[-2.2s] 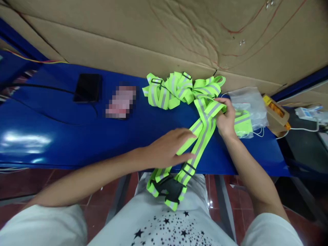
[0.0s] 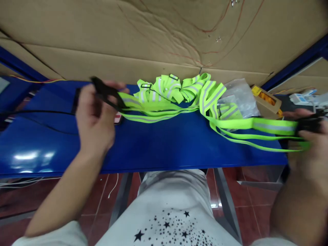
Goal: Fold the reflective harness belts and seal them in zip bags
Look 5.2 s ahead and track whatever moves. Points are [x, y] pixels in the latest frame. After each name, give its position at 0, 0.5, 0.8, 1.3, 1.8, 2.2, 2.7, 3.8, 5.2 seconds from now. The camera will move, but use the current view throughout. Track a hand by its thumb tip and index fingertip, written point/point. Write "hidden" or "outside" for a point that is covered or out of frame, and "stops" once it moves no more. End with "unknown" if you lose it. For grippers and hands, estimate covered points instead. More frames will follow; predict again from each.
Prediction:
neon green reflective harness belt: [208, 109] [200, 121] [196, 127] [190, 136] [186, 135] [178, 127] [182, 125] [167, 127] [174, 121]

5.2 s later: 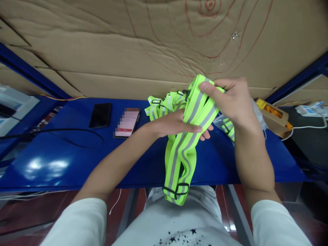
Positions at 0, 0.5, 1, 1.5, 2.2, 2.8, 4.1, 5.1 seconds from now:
neon green reflective harness belt: [187, 137] [177, 142] [188, 126] [185, 127] [196, 116] [202, 113] [203, 109] [195, 107]
left hand: [208, 132]/[211, 128] [203, 131]/[198, 128] [201, 136]/[204, 134] [206, 126]/[202, 120] [208, 130]/[208, 124] [207, 139]/[210, 132] [193, 134]/[198, 122] [198, 127]/[198, 116]
right hand: [199, 82]/[206, 98] [180, 113]/[178, 101] [197, 88]/[193, 100] [184, 107]/[181, 92] [197, 89]/[193, 101] [201, 94]/[197, 93] [204, 96]/[199, 95] [194, 88]/[193, 93]

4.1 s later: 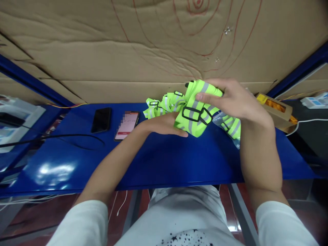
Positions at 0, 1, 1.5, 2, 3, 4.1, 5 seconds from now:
neon green reflective harness belt: [197, 108] [190, 107] [188, 109] [185, 101] [178, 89] [175, 124] [169, 131]
clear plastic zip bag: hidden hidden hidden hidden hidden [238, 101] [200, 127]
left hand: [189, 134]/[195, 122] [194, 127]/[195, 115] [194, 126]/[194, 116] [194, 117]/[190, 116] [192, 102]/[183, 85] [182, 131]/[178, 121] [174, 134]/[177, 128]
right hand: [195, 95]/[192, 95] [186, 88]/[186, 92] [189, 87]/[187, 90] [177, 102]/[181, 86] [194, 90]/[178, 76] [234, 94]/[251, 94] [195, 144]/[195, 143]

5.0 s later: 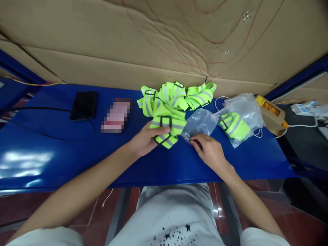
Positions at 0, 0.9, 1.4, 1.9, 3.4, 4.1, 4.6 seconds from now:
neon green reflective harness belt: [168, 126] [185, 153] [184, 154] [182, 145] [183, 129] [178, 125] [170, 125]
clear plastic zip bag: [200, 124] [192, 127] [197, 129] [200, 114] [199, 101] [169, 106] [163, 118]
left hand: [175, 130]/[177, 123] [187, 166]/[189, 145] [189, 166]/[190, 149] [189, 154]/[184, 141] [184, 146]/[180, 123] [183, 139]/[182, 127] [189, 146]/[189, 138]
right hand: [193, 142]/[192, 140] [200, 142]/[194, 138] [204, 140]/[200, 138] [197, 150]/[192, 142] [181, 145]/[184, 131] [186, 143]/[195, 137] [185, 136]/[190, 134]

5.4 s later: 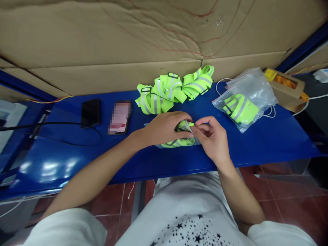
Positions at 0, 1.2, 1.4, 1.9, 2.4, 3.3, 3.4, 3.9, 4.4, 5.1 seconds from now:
neon green reflective harness belt: [178, 135] [170, 143] [169, 146] [169, 143] [170, 146] [167, 158] [166, 158] [167, 157] [167, 154] [169, 144]
clear plastic zip bag: [172, 137] [169, 141] [168, 144] [169, 142] [170, 144] [166, 155] [166, 155] [167, 154] [167, 151] [168, 142]
left hand: [194, 136]/[192, 124] [174, 120]/[175, 116] [174, 127]/[174, 123] [164, 114]/[174, 116] [172, 128]/[176, 114] [174, 141]/[181, 122] [174, 141]/[181, 122] [174, 136]/[181, 123] [171, 130]/[177, 130] [162, 115]/[173, 119]
right hand: [192, 129]/[191, 126] [182, 130]/[182, 124] [180, 128]/[180, 124] [184, 120]/[186, 120] [186, 126]/[182, 121] [187, 145]/[182, 140] [189, 144]/[188, 140] [192, 137]/[193, 133] [190, 138]/[192, 137] [185, 128]/[189, 126]

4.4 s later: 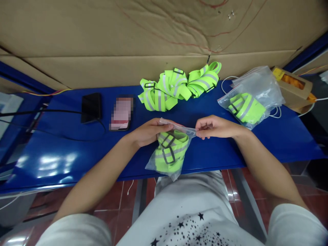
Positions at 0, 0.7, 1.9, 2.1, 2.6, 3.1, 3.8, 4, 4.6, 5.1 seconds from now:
neon green reflective harness belt: [171, 152] [173, 142] [181, 146] [182, 147] [184, 150] [187, 154] [187, 155] [187, 155] [187, 156] [188, 158]
clear plastic zip bag: [171, 149] [173, 139] [180, 145] [181, 146] [183, 148] [185, 152] [185, 153] [185, 154] [185, 156] [186, 158]
left hand: [177, 127]/[182, 127] [168, 112]/[178, 116] [173, 116]/[185, 116] [174, 117]/[186, 116] [185, 134]/[188, 123] [188, 138]/[191, 124] [185, 130]/[185, 127] [183, 127]/[180, 129] [186, 131]/[182, 131] [186, 131]/[183, 131]
right hand: [196, 136]/[197, 136] [191, 126]/[195, 124] [192, 123]/[193, 123] [191, 126]/[192, 125] [190, 128]/[191, 127] [189, 131]/[190, 130] [187, 132]/[187, 131] [187, 133]/[188, 130] [185, 133]/[187, 132] [186, 134]/[188, 134]

